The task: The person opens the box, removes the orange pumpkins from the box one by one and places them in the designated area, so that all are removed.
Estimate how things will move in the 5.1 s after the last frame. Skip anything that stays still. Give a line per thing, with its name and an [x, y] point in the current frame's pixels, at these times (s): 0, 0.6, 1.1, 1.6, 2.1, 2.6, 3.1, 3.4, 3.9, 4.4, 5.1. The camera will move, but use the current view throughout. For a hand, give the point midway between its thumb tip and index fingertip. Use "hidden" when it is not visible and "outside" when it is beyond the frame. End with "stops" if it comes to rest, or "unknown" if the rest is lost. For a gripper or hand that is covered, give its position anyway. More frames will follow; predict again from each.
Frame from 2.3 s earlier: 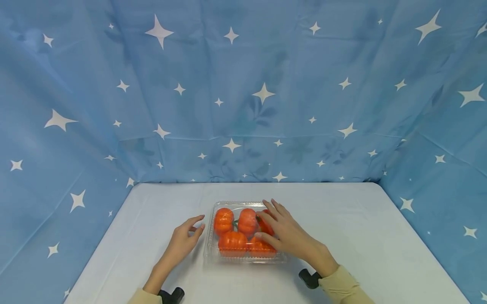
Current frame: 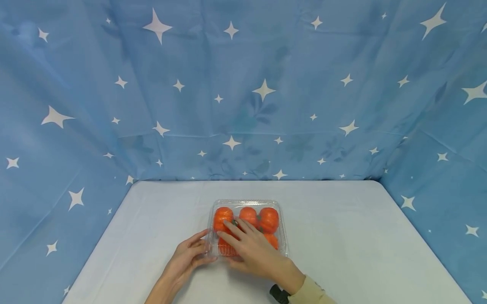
clear plastic clamshell box: [247, 231] [246, 231] [247, 231] [248, 231] [247, 230] [245, 229] [243, 230] [242, 227] [241, 227] [243, 232] [241, 239]
right hand: [225, 249] [243, 250] [261, 249] [274, 246] [279, 244] [275, 238] [275, 207] [280, 193] [275, 183] [276, 184] [271, 193]

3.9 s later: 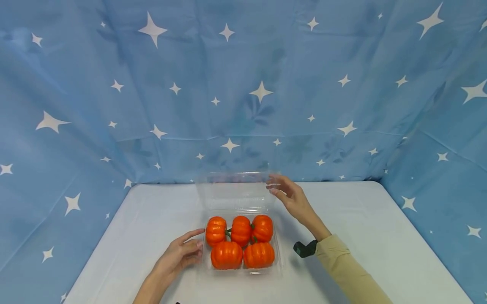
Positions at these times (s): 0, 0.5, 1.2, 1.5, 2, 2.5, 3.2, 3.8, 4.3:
clear plastic clamshell box: [240, 230] [241, 235] [240, 242] stops
small orange pumpkin: [263, 229] [263, 229] [263, 229] [263, 229] [263, 229] [263, 229] [262, 245] [255, 245] [255, 242]
right hand: [273, 185] [274, 186] [270, 195] [271, 198] [271, 201] [276, 209] [263, 240] [266, 245] [266, 245]

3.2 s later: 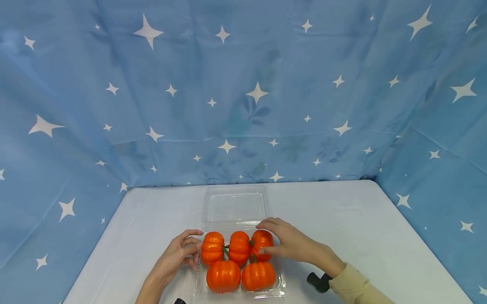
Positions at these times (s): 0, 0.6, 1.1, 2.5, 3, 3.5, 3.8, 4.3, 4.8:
small orange pumpkin: [262, 245] [256, 244] [257, 243] [268, 233] [278, 222] [286, 215] [289, 211] [292, 208] [292, 208]
right hand: [262, 241] [264, 245] [264, 246] [275, 235] [286, 223] [294, 215] [297, 212] [298, 209] [300, 209]

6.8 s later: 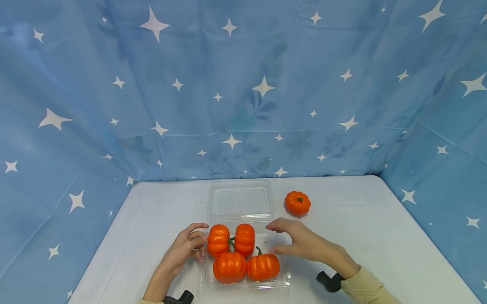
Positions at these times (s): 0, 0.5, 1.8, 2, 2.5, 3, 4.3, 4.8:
small orange pumpkin: [263, 267] [262, 268] [263, 266] [265, 266] [267, 264] [274, 255] [315, 229] [327, 220]
right hand: [271, 242] [262, 256] [266, 266] [267, 264] [271, 265] [277, 255] [320, 230] [332, 221]

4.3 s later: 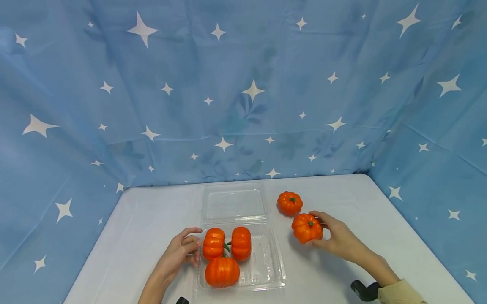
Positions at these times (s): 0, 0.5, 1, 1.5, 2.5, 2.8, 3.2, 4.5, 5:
small orange pumpkin: [307, 228] [318, 219] [315, 214] stops
small orange pumpkin: [240, 243] [240, 243] [240, 243] [240, 243] [240, 243] [240, 243] [240, 243] [247, 249] [251, 254]
right hand: [312, 229] [323, 220] [321, 214] [319, 212] [297, 204] [281, 208] [259, 221] [249, 246] [255, 254]

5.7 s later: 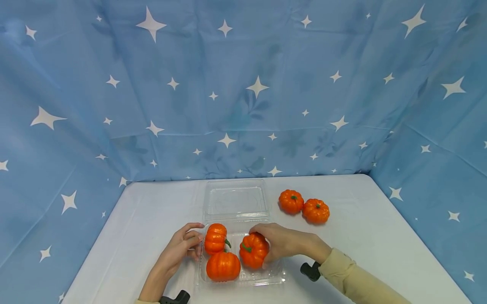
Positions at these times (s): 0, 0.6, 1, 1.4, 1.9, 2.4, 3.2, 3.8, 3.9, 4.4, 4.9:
small orange pumpkin: [254, 251] [261, 239] [273, 229] [284, 221] [291, 220] [286, 226] [284, 221] stops
right hand: [259, 252] [267, 239] [280, 230] [291, 223] [299, 223] [293, 230] [291, 224] [295, 220] [294, 219] [276, 220] [245, 235]

